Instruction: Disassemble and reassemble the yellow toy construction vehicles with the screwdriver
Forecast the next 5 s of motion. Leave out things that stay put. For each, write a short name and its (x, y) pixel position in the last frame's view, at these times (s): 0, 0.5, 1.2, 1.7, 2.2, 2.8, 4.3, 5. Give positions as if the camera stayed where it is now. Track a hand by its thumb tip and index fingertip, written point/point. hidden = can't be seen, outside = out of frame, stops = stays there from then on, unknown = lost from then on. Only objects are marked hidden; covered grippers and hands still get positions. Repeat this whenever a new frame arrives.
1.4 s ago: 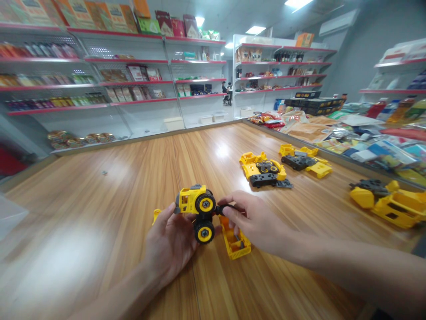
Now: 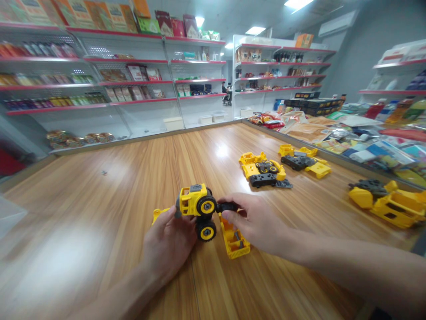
yellow toy truck with black wheels: (199, 209) (195, 216) (200, 216) (204, 219) (205, 219) (204, 222) (214, 229) (224, 220)
black screwdriver: (226, 206) (224, 210) (231, 198) (230, 208) (229, 212) (232, 207) (246, 208) hidden
left hand: (178, 206)/(195, 192) (177, 201)/(198, 198) (194, 226)/(190, 203) (204, 235)/(201, 204) (204, 235)/(204, 205) (200, 236)/(204, 207) (196, 242)/(213, 235) (203, 226)/(195, 213)
right hand: (225, 214)/(218, 208) (228, 215)/(216, 209) (231, 204)/(224, 198) (233, 214)/(226, 206) (233, 217)/(224, 210) (238, 217)/(219, 215) (238, 187)/(233, 197) (225, 213)/(228, 192)

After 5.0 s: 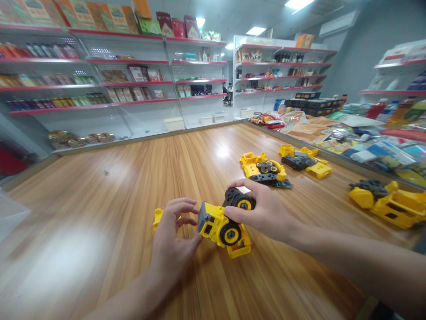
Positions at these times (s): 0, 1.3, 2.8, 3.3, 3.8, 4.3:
yellow toy truck with black wheels: (225, 220) (199, 269) (197, 243) (194, 253) (199, 250) (198, 252)
flat yellow plastic plate: (158, 219) (180, 210) (219, 232) (223, 235) (221, 225) (214, 238)
left hand: (204, 226)/(196, 212) (185, 215)/(180, 208) (207, 251)/(214, 216) (202, 241)/(212, 215) (199, 287)/(212, 215) (204, 283)/(218, 231)
right hand: (226, 212)/(229, 192) (213, 300)/(207, 236) (223, 250)/(208, 220) (229, 249)/(215, 218) (227, 228)/(215, 218) (218, 258)/(207, 231)

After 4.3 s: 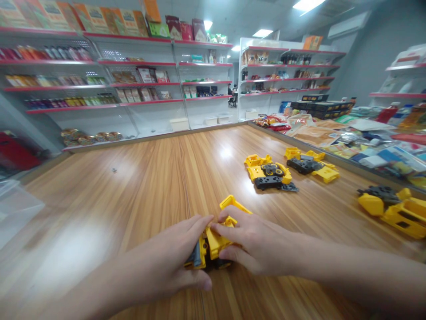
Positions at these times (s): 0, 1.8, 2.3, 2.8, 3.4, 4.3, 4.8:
yellow toy truck with black wheels: (203, 252) (214, 248) (214, 247) (215, 244) (215, 233) (209, 224) (209, 221)
flat yellow plastic plate: (219, 238) (224, 239) (224, 238) (226, 235) (227, 222) hidden hidden
left hand: (209, 282)/(223, 232) (215, 260)/(211, 250) (215, 259)/(210, 250) (215, 258)/(221, 240) (215, 256)/(218, 229) (198, 208)/(220, 216) (197, 206)/(219, 217)

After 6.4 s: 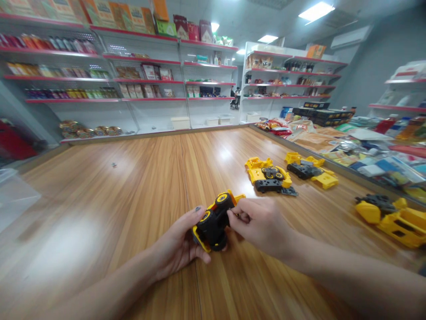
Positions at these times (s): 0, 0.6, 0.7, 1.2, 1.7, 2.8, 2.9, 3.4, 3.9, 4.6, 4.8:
right hand: (233, 213)/(242, 224) (235, 220)/(225, 216) (234, 220)/(224, 214) (231, 219)/(227, 221) (232, 214)/(240, 224) (230, 220)/(233, 227) (233, 217)/(236, 223) (230, 218)/(235, 228) (229, 221)/(232, 230) (230, 217)/(235, 230) (231, 216)/(229, 224)

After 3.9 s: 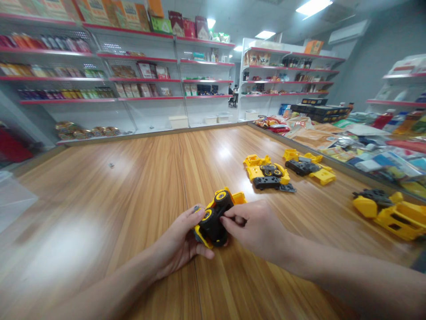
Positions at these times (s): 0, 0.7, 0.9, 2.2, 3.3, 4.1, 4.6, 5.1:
yellow toy truck with black wheels: (214, 219) (214, 220) (211, 220) (210, 218) (209, 216) (208, 212) (207, 210) (204, 207)
black screwdriver: hidden hidden hidden (239, 198) (232, 205) (241, 198) (235, 198) (234, 195)
left hand: (207, 212)/(216, 217) (205, 212)/(219, 214) (203, 211)/(219, 216) (199, 206)/(219, 213) (201, 207)/(217, 211) (208, 221)/(204, 202) (207, 215)/(203, 200) (207, 214)/(202, 197)
right hand: (227, 219)/(231, 228) (228, 215)/(234, 228) (229, 213)/(228, 222) (234, 201)/(226, 190) (233, 208)/(226, 207) (237, 202)/(237, 193) (236, 201)/(227, 191) (236, 197)/(228, 191)

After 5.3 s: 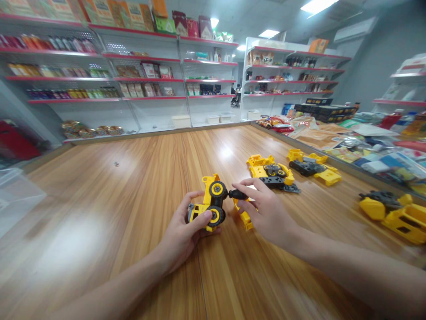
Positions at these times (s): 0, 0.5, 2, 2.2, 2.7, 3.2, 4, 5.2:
black screwdriver: (238, 195) (238, 196) (242, 202) (244, 203) (244, 203) (242, 207) (243, 207) (252, 189)
flat yellow plastic plate: (208, 187) (208, 187) (212, 190) (212, 190) (212, 190) (214, 191) (215, 191) (218, 193)
left hand: (212, 214)/(206, 197) (212, 212)/(206, 197) (212, 216)/(209, 199) (213, 217)/(209, 200) (213, 218)/(209, 199) (214, 219)/(211, 202) (214, 219)/(212, 203) (214, 221)/(205, 200)
right hand: (240, 200)/(231, 188) (240, 201)/(232, 190) (235, 203)/(239, 211) (233, 202)/(241, 215) (234, 201)/(239, 215) (234, 208)/(240, 215) (232, 206)/(245, 222) (248, 192)/(244, 191)

